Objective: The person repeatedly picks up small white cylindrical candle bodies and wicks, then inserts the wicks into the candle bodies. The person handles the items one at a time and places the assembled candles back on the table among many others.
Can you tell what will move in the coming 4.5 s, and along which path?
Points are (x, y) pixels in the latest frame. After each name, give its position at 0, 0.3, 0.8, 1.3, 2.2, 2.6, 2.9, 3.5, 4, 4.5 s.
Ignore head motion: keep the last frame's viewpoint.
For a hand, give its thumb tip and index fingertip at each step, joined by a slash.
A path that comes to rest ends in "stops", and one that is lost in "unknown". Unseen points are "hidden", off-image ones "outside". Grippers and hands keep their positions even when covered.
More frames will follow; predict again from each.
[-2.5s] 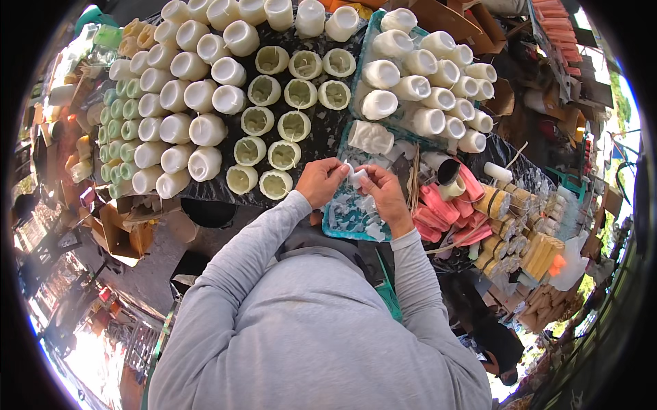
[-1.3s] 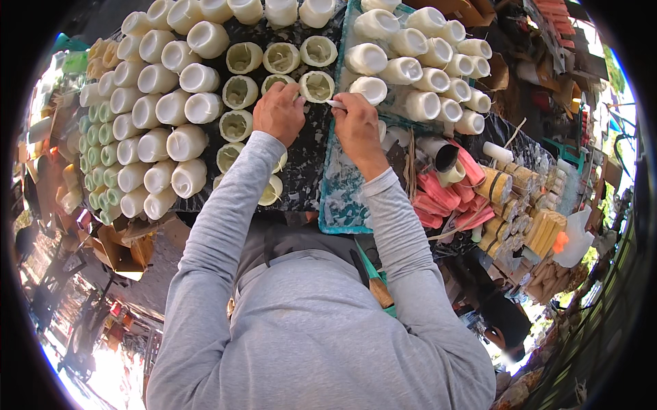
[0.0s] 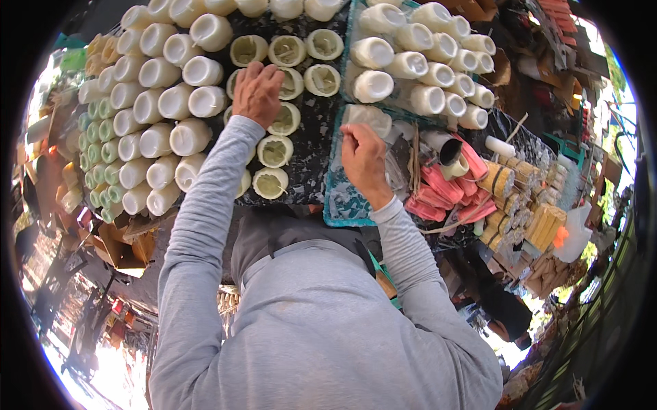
small white wax piece: hidden (375, 214) (377, 190) (292, 78) (295, 117) (274, 118) (281, 124) hidden hidden hidden
left hand: (274, 85)/(279, 77) (274, 77)/(280, 71) (268, 79)/(274, 75) (271, 79)/(275, 75) (288, 122)/(292, 120) (270, 117)/(266, 115) (276, 124)/(276, 120) (271, 79)/(276, 74) (274, 78)/(276, 74) (272, 95)/(270, 83)
right hand: (343, 136)/(344, 127) (378, 208)/(383, 204) (374, 190)/(382, 184) (290, 91)/(291, 82) (295, 125)/(302, 126) (284, 112)/(286, 104) (298, 110)/(296, 94) (301, 100)/(300, 93) (316, 108)/(318, 97) (369, 213)/(376, 207)

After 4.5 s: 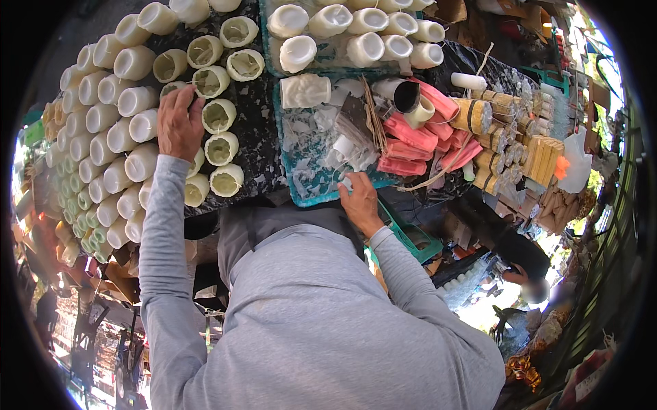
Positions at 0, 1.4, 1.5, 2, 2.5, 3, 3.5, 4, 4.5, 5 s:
flat white wax chunk: hidden (316, 153) (318, 150) (314, 163) (314, 155) (302, 168) (277, 167) (255, 170) (260, 160) (230, 142)
small white wax shard: hidden hidden hidden hidden hidden hidden (305, 152) (287, 144) (268, 137) (258, 89)
left hand: (200, 98)/(194, 88) (315, 153)/(302, 131) (315, 151)/(304, 129) (311, 164)/(311, 149) (314, 156)/(309, 157) (298, 163)/(307, 175) (263, 156)/(276, 166) (246, 165)/(256, 169) (260, 158)/(259, 153) (232, 141)/(228, 139)
right hand: (341, 184)/(347, 175) (329, 169)/(334, 159) (327, 167)/(332, 157) (320, 166)/(320, 165) (322, 151)/(318, 158) (301, 188)/(319, 185) (312, 142)/(297, 148) (288, 168)/(286, 152) (262, 149)/(265, 151) (254, 97)/(261, 99)

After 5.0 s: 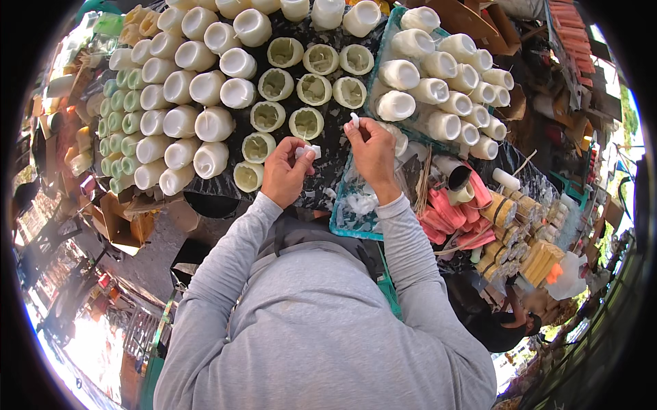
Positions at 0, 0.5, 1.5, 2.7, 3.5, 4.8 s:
flat white wax chunk: (309, 152) (326, 142) (330, 115) hidden hidden hidden
small white wax shard: (354, 120) (369, 102) (366, 98) (335, 142) (308, 89) hidden
left hand: (312, 152)/(307, 148) (331, 145)/(325, 142) (330, 118)/(331, 112) (291, 84)/(293, 77) (317, 110)/(316, 106) (343, 184)/(343, 172)
right hand: (349, 125)/(351, 129) (367, 105)/(369, 111) (362, 104)/(364, 102) (339, 150)/(342, 147) (316, 89)/(318, 88) (382, 199)/(387, 194)

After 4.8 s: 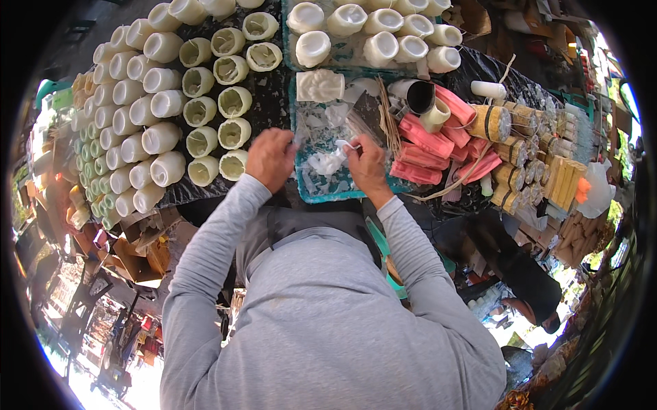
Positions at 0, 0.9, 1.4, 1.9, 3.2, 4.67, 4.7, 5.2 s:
handful of white wax scraps: (347, 147) (335, 173) (333, 179) (327, 152) (249, 90) hidden hidden hidden
left hand: (294, 147)/(289, 136) (332, 173)/(329, 165) (325, 189)/(329, 168) (237, 133)/(229, 126) (233, 105)/(229, 90) (236, 114)/(229, 101) (236, 114)/(229, 102) (224, 122)/(214, 112)
right hand: (349, 150)/(352, 143) (341, 172)/(338, 172) (336, 155)/(321, 162) (335, 115)/(321, 134) (248, 100)/(248, 92) (265, 109)/(261, 88) (270, 114)/(261, 90) (252, 105)/(252, 95)

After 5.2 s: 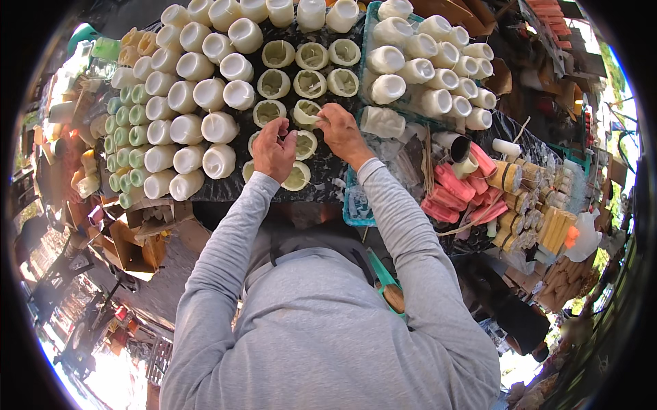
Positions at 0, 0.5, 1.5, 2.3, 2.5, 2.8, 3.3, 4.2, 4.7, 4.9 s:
hollow pale green candle shell: (306, 112) (388, 188) (338, 112) (341, 122) (339, 126) (333, 119) (311, 113) stops
thin white wax sliver: hidden hidden hidden hidden hidden hidden hidden (358, 145) (319, 112) hidden
left hand: (293, 132)/(286, 120) (379, 208)/(387, 176) (289, 117)/(290, 112) (299, 124)/(293, 123) (302, 120)/(299, 119) (301, 117)/(302, 114) (297, 113)/(297, 106) (309, 118)/(310, 115) (302, 117)/(305, 108) (302, 111)/(308, 99)
right hand: (318, 123)/(321, 114) (382, 185)/(370, 174) (320, 121)/(344, 99) (329, 133)/(353, 112) (326, 136)/(348, 113) (325, 130)/(342, 108) (314, 125)/(319, 101) (353, 152)/(363, 145) (324, 118)/(325, 113) (333, 132)/(333, 125)

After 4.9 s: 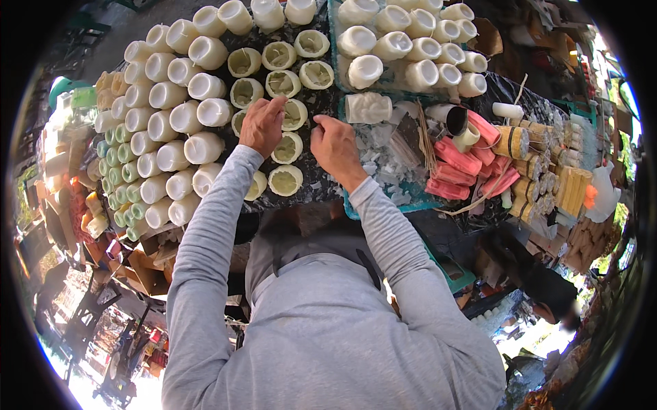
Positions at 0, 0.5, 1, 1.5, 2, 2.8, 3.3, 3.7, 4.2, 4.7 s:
thin white wax sliver: hidden (368, 169) (361, 162) (357, 149) (291, 102) hidden hidden hidden hidden hidden
thin white wax sliver: hidden hidden hidden hidden hidden hidden hidden hidden (405, 197) (344, 154)
left hand: (281, 113)/(283, 100) (281, 106)/(288, 93) (282, 105)/(287, 93) (283, 105)/(288, 91) (281, 103)/(287, 90) (348, 160)/(349, 145) (345, 155)/(341, 152) (350, 184)/(349, 174) (357, 196)/(357, 193) (306, 157)/(299, 151)
right hand: (317, 128)/(316, 120) (370, 178)/(378, 159) (363, 169)/(364, 149) (356, 155)/(358, 148) (294, 123)/(293, 107) (377, 165)/(382, 157) (376, 142)/(378, 126) (363, 192)/(372, 183) (400, 197)/(400, 189) (341, 151)/(334, 153)

